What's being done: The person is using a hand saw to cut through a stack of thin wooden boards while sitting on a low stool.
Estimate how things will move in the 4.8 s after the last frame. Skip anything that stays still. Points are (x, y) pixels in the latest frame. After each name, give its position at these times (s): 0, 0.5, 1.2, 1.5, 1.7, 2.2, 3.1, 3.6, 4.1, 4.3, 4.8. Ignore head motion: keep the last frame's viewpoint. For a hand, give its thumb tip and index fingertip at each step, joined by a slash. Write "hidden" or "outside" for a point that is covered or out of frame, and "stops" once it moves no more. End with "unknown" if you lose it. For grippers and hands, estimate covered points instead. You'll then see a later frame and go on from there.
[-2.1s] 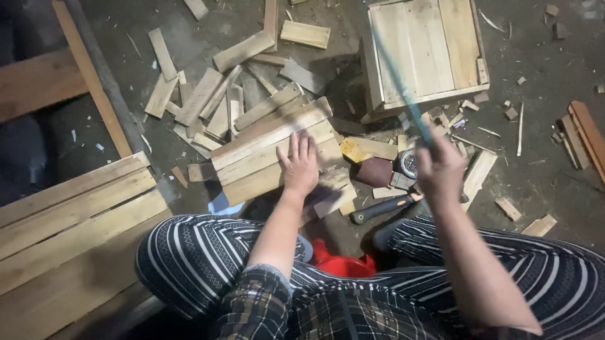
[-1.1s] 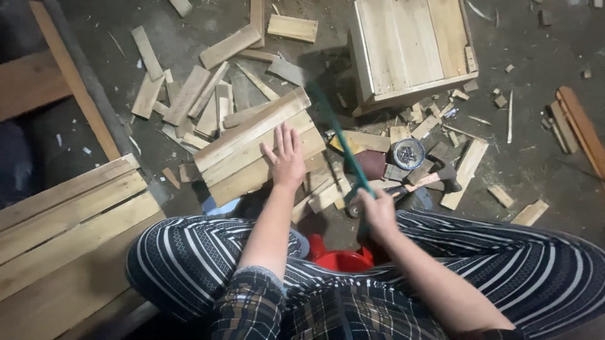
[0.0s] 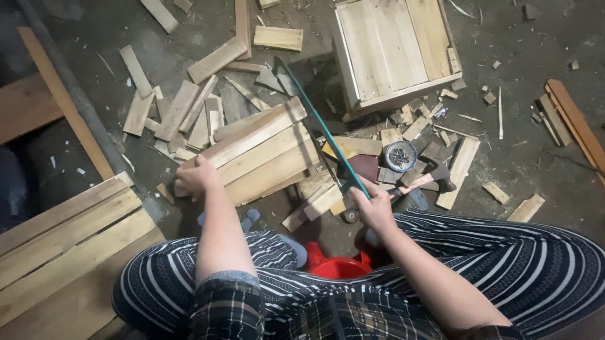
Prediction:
teal hacksaw: (323, 129) (337, 126) (331, 124) (330, 122) (329, 118) (323, 114) (319, 109) (325, 115) (298, 67) (295, 74) (333, 124)
small panel of thin wooden boards: (250, 156) (258, 152) stops
left hand: (198, 157)/(181, 170) (211, 148)/(193, 157) (296, 136)/(276, 114) (298, 134)/(277, 113) (298, 134)/(277, 113) (298, 133)/(277, 113) (304, 141)/(280, 116) (301, 142)/(280, 115) (294, 149)/(282, 119) (287, 141)/(282, 119) (303, 144)/(282, 116)
right hand: (350, 187)/(354, 173) (358, 186)/(360, 174) (360, 188)/(363, 171) (356, 188)/(361, 170) (356, 190)/(360, 172) (348, 180)/(352, 161) (344, 175)/(344, 146) (352, 190)/(352, 159) (323, 127)/(320, 100) (321, 135)/(316, 106) (363, 196)/(360, 161)

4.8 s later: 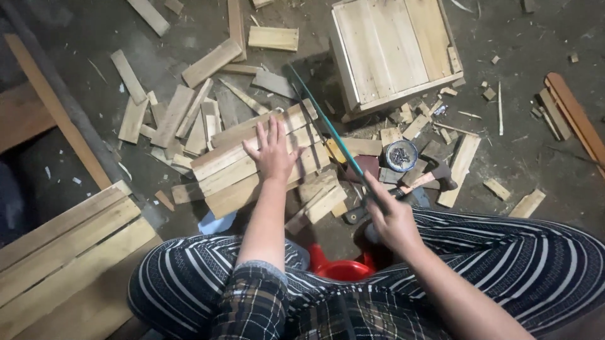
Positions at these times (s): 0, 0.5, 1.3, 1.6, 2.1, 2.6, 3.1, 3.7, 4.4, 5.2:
teal hacksaw: (333, 132) (302, 79) (297, 73) (314, 100) (321, 112) (311, 107) (325, 120) (320, 114) (330, 129) (315, 110)
left hand: (302, 150)/(280, 123) (306, 149)/(281, 126) (287, 150)/(281, 126) (299, 151)/(282, 124) (303, 148)/(282, 123) (303, 149)/(280, 123) (304, 148)/(282, 124) (298, 136)/(277, 117) (291, 121)/(274, 122) (292, 119)/(275, 121)
right hand: (366, 205)/(362, 170) (324, 146)/(322, 113) (319, 127)/(318, 101) (338, 168)/(337, 138) (347, 178)/(344, 147) (343, 176)/(339, 144) (355, 187)/(351, 152) (349, 186)/(351, 159) (368, 207)/(362, 170) (345, 171)/(339, 142)

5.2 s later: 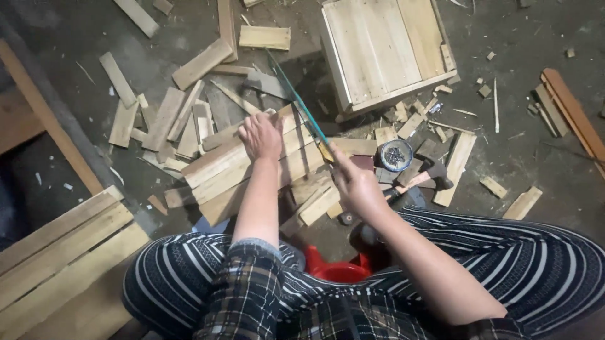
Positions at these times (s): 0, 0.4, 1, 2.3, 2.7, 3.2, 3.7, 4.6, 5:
teal hacksaw: (304, 110) (316, 136) (285, 76) (285, 80) (329, 145) (283, 79) (299, 103) (329, 140) (326, 139)
right hand: (336, 173)/(329, 143) (357, 214)/(349, 178) (316, 141)/(309, 114) (317, 151)/(311, 121) (372, 227)/(366, 193) (320, 147)/(313, 121) (338, 178)/(332, 149) (369, 219)/(367, 190) (366, 219)/(363, 190)

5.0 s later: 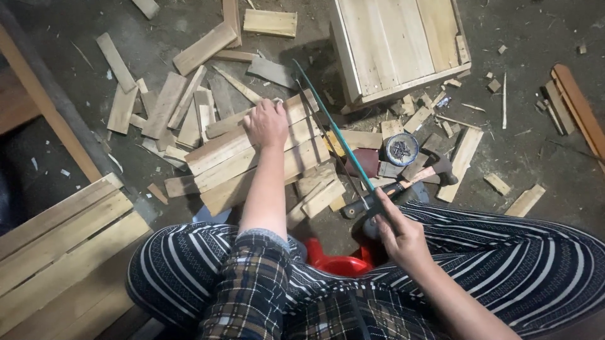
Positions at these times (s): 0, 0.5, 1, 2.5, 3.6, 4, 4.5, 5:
teal hacksaw: (338, 132) (330, 127) (291, 65) (303, 84) (290, 65) (329, 126) (331, 129) (323, 109)
right hand: (376, 216)/(375, 187) (367, 207)/(362, 171) (323, 136)/(319, 109) (332, 158)/(329, 129) (321, 134)/(315, 106) (365, 207)/(362, 173) (365, 206)/(363, 169) (358, 178)/(350, 145)

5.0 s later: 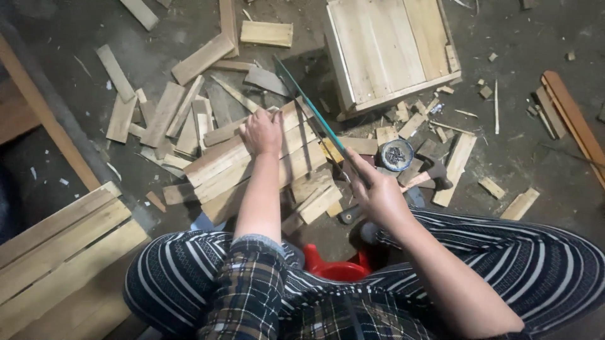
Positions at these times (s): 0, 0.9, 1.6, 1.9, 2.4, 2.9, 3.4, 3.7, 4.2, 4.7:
teal hacksaw: (317, 115) (308, 100) (314, 103) (305, 83) (314, 87) (317, 81) (333, 105) (348, 142) (349, 154) (351, 156)
left hand: (281, 114)/(269, 118) (281, 115)/(268, 118) (289, 118)/(278, 120) (287, 117)/(275, 120) (295, 118)/(279, 121) (295, 117)/(279, 121) stops
right hand: (351, 182)/(343, 150) (336, 164)/(337, 146) (331, 170)/(336, 155) (318, 146)/(323, 127) (330, 158)/(336, 141) (323, 142)/(331, 124) (350, 183)/(357, 158) (371, 218)/(375, 195) (376, 234)/(379, 207) (379, 240)/(383, 210)

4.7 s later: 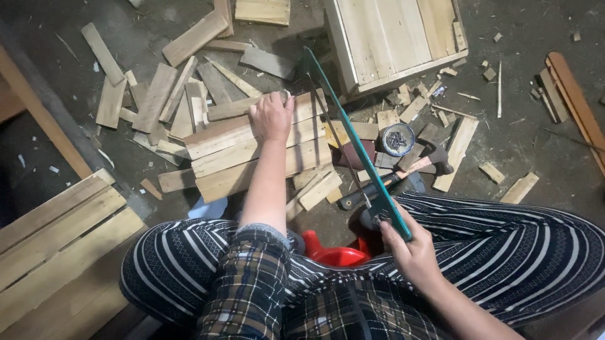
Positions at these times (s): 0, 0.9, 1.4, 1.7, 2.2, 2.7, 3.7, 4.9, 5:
teal hacksaw: (355, 142) (336, 107) (316, 78) (346, 121) (311, 71) (334, 113) (329, 88) (351, 133) (350, 136)
right hand: (385, 229)/(389, 198) (356, 177)/(359, 160) (328, 149)/(333, 139) (363, 198)/(366, 184) (327, 142)/(330, 138) (353, 186)/(356, 179) (345, 157)/(344, 162) (378, 214)/(380, 185) (382, 217)/(384, 188)

